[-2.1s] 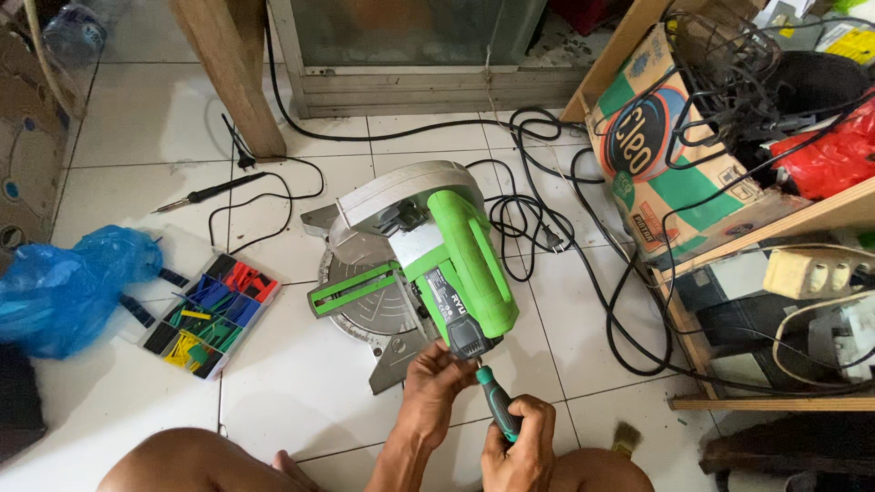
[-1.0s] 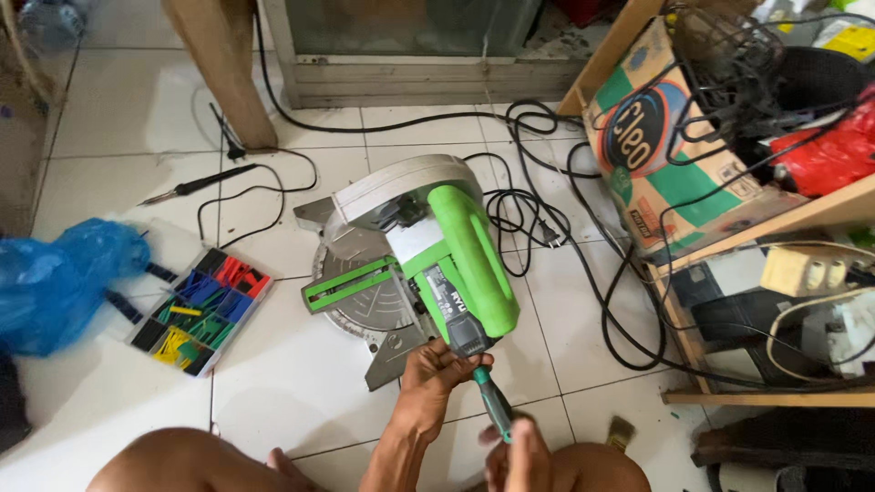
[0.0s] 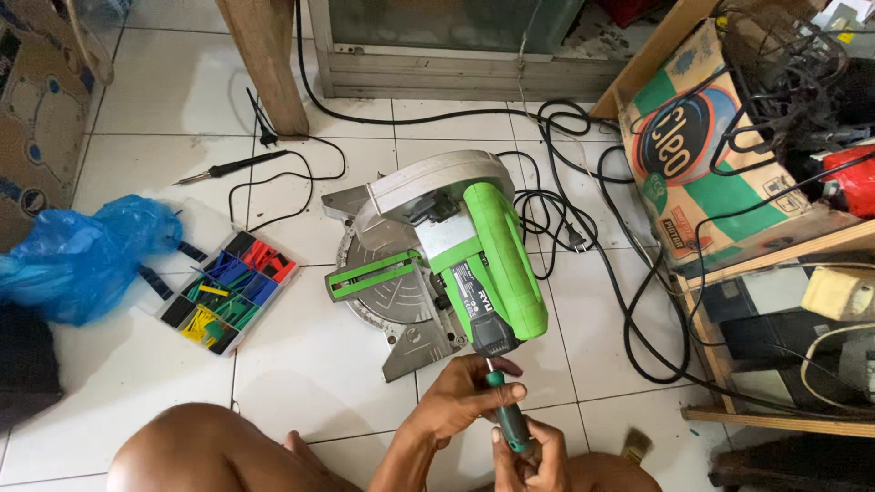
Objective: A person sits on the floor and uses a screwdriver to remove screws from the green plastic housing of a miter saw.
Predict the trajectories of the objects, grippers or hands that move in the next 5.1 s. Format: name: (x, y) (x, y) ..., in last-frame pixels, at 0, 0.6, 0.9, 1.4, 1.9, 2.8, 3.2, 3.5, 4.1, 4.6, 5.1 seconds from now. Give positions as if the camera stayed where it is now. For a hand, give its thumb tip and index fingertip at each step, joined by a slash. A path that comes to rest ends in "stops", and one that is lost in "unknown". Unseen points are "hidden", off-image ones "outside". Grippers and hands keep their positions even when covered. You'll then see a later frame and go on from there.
left hand: (523, 399)/(520, 381) (517, 399)/(515, 379) (508, 400)/(514, 366) (505, 399)/(505, 370) (512, 392)/(508, 365) (516, 396)/(520, 368) (505, 396)/(513, 364) (517, 395)/(513, 375) stops
right hand: (504, 438)/(522, 438) (502, 437)/(520, 430) (531, 440)/(498, 437) (540, 429)/(496, 438) (544, 431)/(517, 426) (514, 436)/(531, 434) (542, 428)/(510, 430) (510, 432)/(536, 427) (523, 437)/(531, 429) (519, 433)/(534, 423) (513, 435)/(538, 422)

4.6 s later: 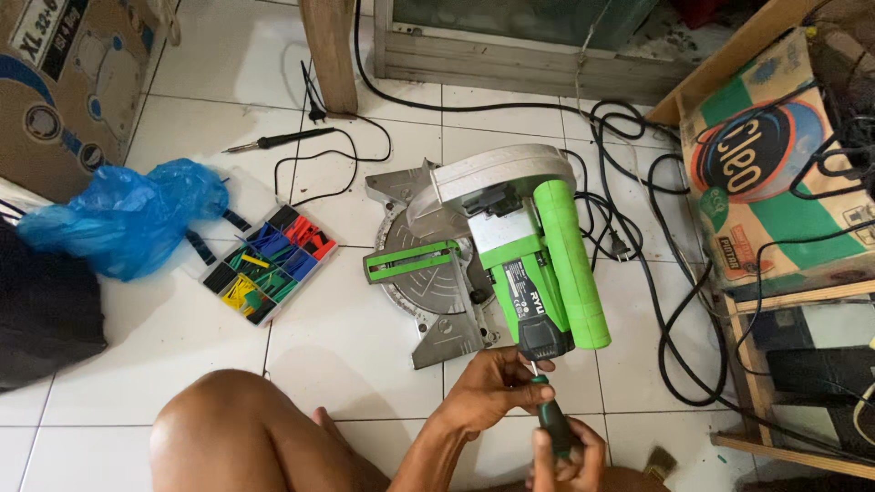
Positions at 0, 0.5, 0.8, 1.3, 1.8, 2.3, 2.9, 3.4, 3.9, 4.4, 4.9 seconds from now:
green and silver miter saw: (499, 242) (499, 242) (499, 242) (499, 242) (499, 242) (499, 242) (499, 242) (499, 242) (499, 242) (531, 216) (562, 236)
green-handled screwdriver: (547, 406) (547, 404) (548, 403) (555, 400) (547, 402) (534, 402) (533, 392) (527, 392) (500, 399) (509, 363) (498, 357)
left hand: (553, 399)/(553, 377) (554, 401)/(553, 377) (544, 401)/(545, 371) (547, 392)/(539, 376) (542, 379)/(538, 358) (498, 286)/(505, 288) (505, 286)/(514, 288) (490, 285)/(508, 295) (563, 357)/(491, 274) (606, 323)/(575, 292) (641, 346)/(609, 300)
right hand: (548, 436)/(562, 428) (541, 438)/(567, 427) (553, 439)/(547, 434) (564, 434)/(546, 431) (555, 433)/(537, 433) (550, 395)/(511, 412) (541, 392)/(517, 397) (534, 389)/(510, 396) (493, 410)/(504, 399) (494, 352)/(487, 353) (468, 348)/(482, 347)

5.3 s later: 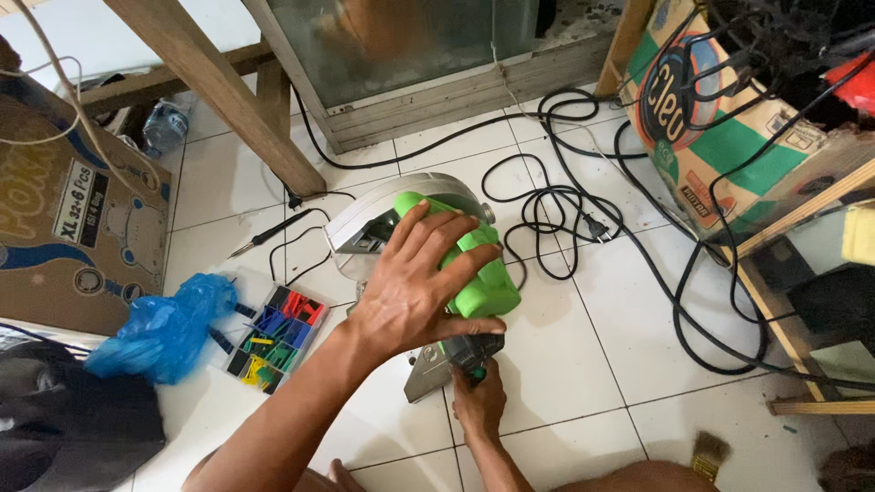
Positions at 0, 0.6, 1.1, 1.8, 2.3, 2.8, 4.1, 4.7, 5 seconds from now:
green and silver miter saw: (437, 260) (437, 274) (437, 276) (418, 262) (400, 249) (380, 258) (409, 269) (393, 275) (379, 267)
green-handled screwdriver: (477, 372) (472, 381) (483, 383) (561, 365) (610, 320) (601, 293) (558, 287) (542, 264) (518, 241)
left hand: (507, 341)/(494, 260) (443, 316)/(457, 193) (439, 228)/(474, 179) (354, 204)/(350, 126) (286, 239)/(237, 179) (312, 308)/(282, 273) (393, 344)/(375, 324) (400, 355)/(398, 344) (399, 357)/(381, 340)
right hand: (457, 374)/(468, 372) (446, 375)/(465, 367) (457, 377)/(483, 361) (513, 376)/(554, 337) (557, 345)/(596, 279) (565, 321)/(577, 251) (557, 309)/(533, 260) (543, 295)/(519, 242) (520, 272)/(495, 219)

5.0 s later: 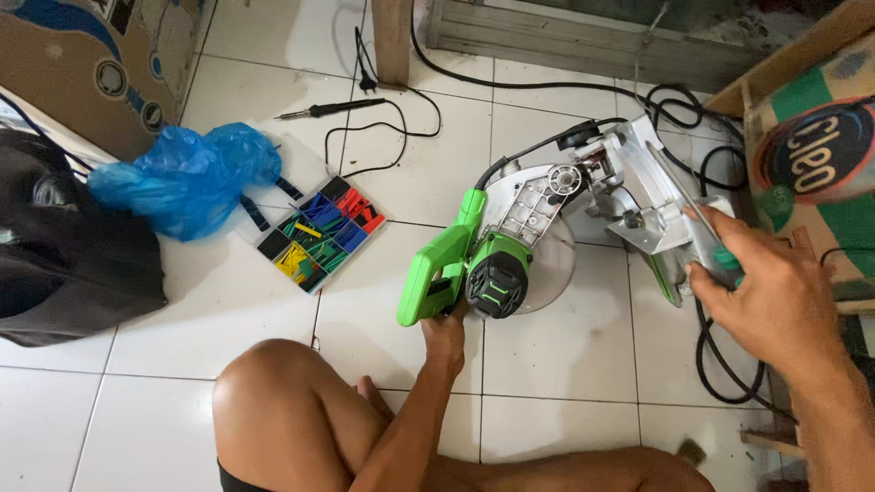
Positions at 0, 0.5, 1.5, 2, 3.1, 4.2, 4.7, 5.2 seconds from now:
green and silver miter saw: (550, 213) (546, 209) (535, 200) (539, 214) (592, 258) (600, 257) (580, 255) (576, 258)
green-handled screwdriver: (718, 246) (712, 226) (762, 228) (754, 189) (644, 187) (703, 187) (798, 378) (701, 382)
left hand: (472, 300)/(448, 275) (458, 295)/(443, 286) (486, 255)/(465, 228) (544, 295)/(532, 291) (655, 403)/(617, 308) (573, 279)/(546, 244) (559, 278)/(537, 249) (557, 276)/(530, 247)
right hand: (699, 276)/(701, 213) (692, 261)/(685, 191) (714, 251)/(764, 208) (727, 222)/(753, 194) (673, 212)/(672, 181) (715, 217)/(709, 180) (803, 414)/(824, 383) (720, 413)/(718, 389)

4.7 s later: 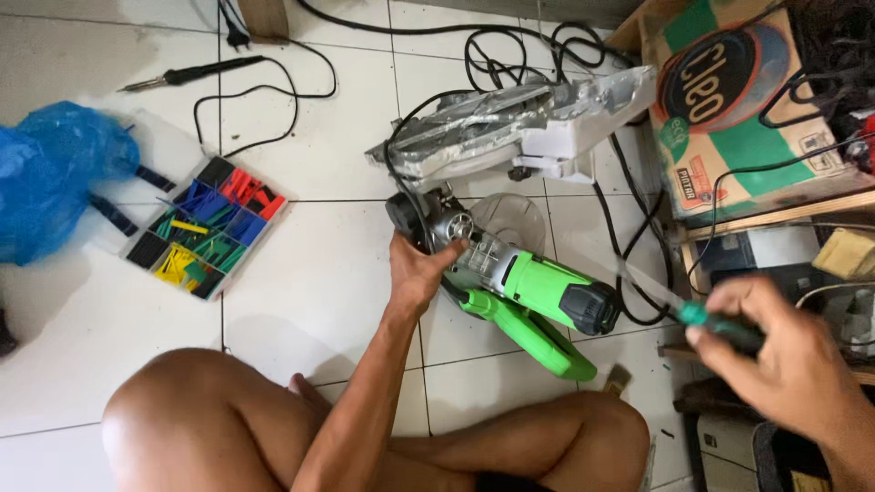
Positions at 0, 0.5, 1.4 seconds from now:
green-handled screwdriver: (688, 312) (607, 331) (602, 324)
right hand: (693, 345)/(709, 313) (624, 358)/(621, 336) (597, 351)/(649, 338)

